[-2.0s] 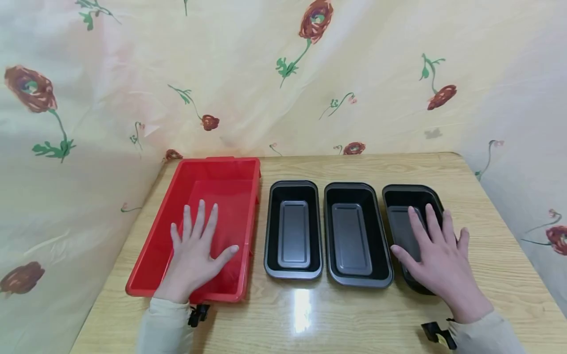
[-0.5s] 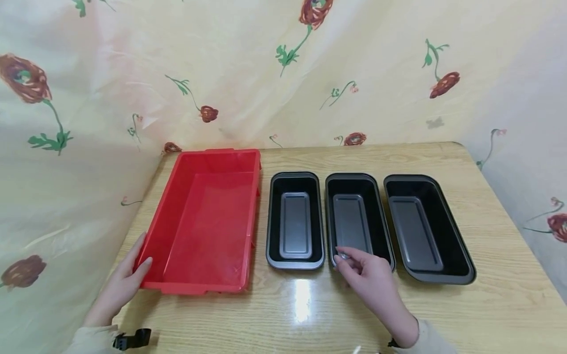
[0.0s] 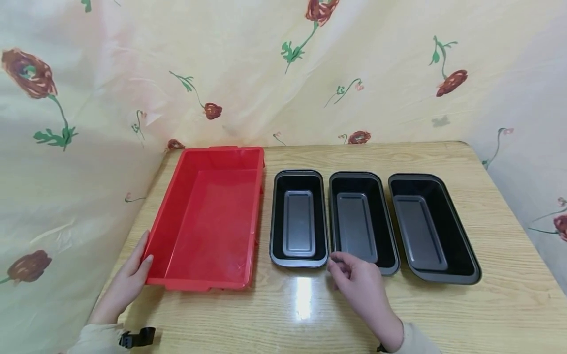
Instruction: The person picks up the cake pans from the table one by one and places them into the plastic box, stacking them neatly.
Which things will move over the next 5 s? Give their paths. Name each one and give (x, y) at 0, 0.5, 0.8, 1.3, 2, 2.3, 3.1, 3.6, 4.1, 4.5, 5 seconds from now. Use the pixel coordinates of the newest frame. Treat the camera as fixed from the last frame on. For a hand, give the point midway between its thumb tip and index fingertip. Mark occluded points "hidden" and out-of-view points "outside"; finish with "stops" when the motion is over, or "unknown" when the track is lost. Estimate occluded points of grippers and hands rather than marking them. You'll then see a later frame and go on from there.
black metal loaf pan: (299, 218) (299, 218) (295, 218) (291, 218) (297, 217) (299, 204) (236, 197) (217, 200) (215, 205) (215, 208) (210, 210)
right hand: (337, 262) (331, 262) (324, 259) (318, 260) (333, 255) (336, 247) (277, 237) (251, 237) (241, 233) (239, 233) (230, 246)

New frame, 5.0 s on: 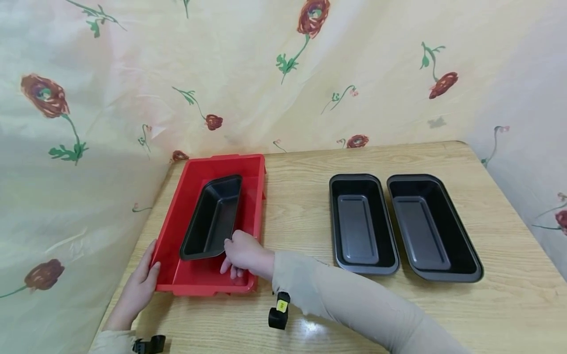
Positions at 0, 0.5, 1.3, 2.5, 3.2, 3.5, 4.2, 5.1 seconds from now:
right hand: (232, 250) (233, 253) (239, 254) (376, 242) (412, 248) (413, 252) (410, 258) (407, 259)

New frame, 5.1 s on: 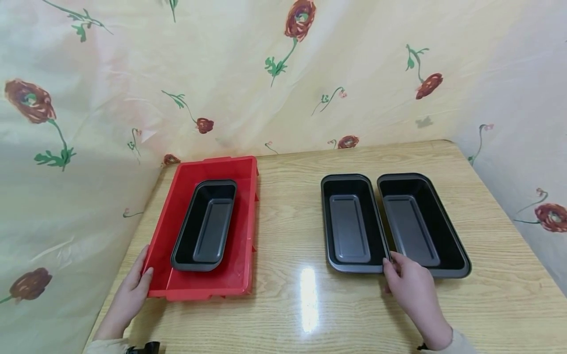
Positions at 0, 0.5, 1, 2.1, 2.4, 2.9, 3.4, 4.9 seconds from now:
black metal loaf pan: (354, 223) (354, 223) (353, 222) (340, 212) (329, 207) (311, 201) (284, 203) (232, 212)
right hand: (397, 257) (395, 257) (397, 255) (381, 245) (372, 241) (353, 237) (327, 238) (272, 240)

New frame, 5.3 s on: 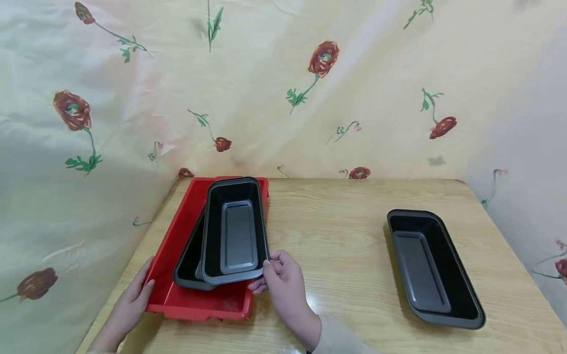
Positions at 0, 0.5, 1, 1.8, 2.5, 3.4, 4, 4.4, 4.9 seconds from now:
black metal loaf pan: (235, 230) (228, 230) (222, 232) (215, 230) (215, 233) stops
right hand: (272, 260) (263, 259) (255, 255) (242, 252) (238, 255) (236, 264) (236, 270) (233, 274) (260, 277)

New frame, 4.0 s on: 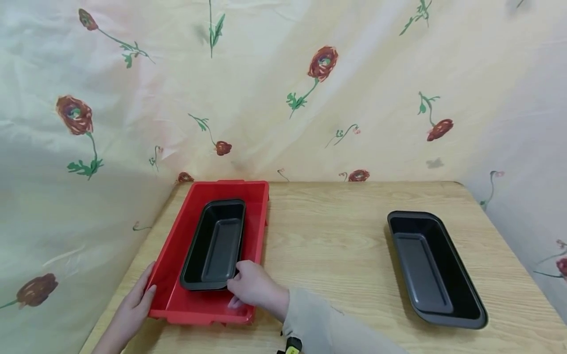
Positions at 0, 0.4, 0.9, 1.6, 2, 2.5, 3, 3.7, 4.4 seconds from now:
right hand: (239, 273) (236, 277) (263, 280) (363, 271) (419, 267) (492, 281) (509, 301) (494, 308) (484, 306)

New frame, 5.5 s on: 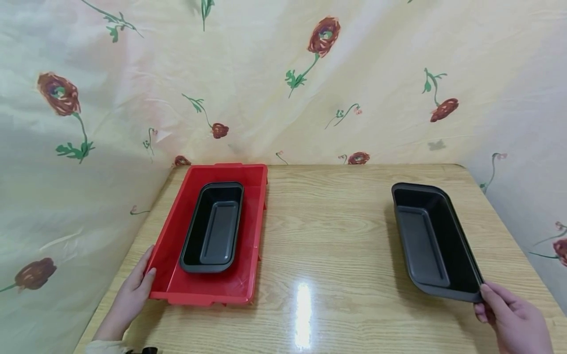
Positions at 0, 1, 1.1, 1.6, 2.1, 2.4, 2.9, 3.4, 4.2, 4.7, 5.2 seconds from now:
black metal loaf pan: (436, 241) (405, 219) (401, 217) (372, 213) (338, 209) (317, 207) (292, 209) (269, 210) (233, 215) (223, 213) (219, 214)
right hand: (490, 283) (456, 258) (451, 255) (420, 246) (382, 240) (360, 240) (334, 240) (311, 239) (273, 241) (258, 236) (252, 232)

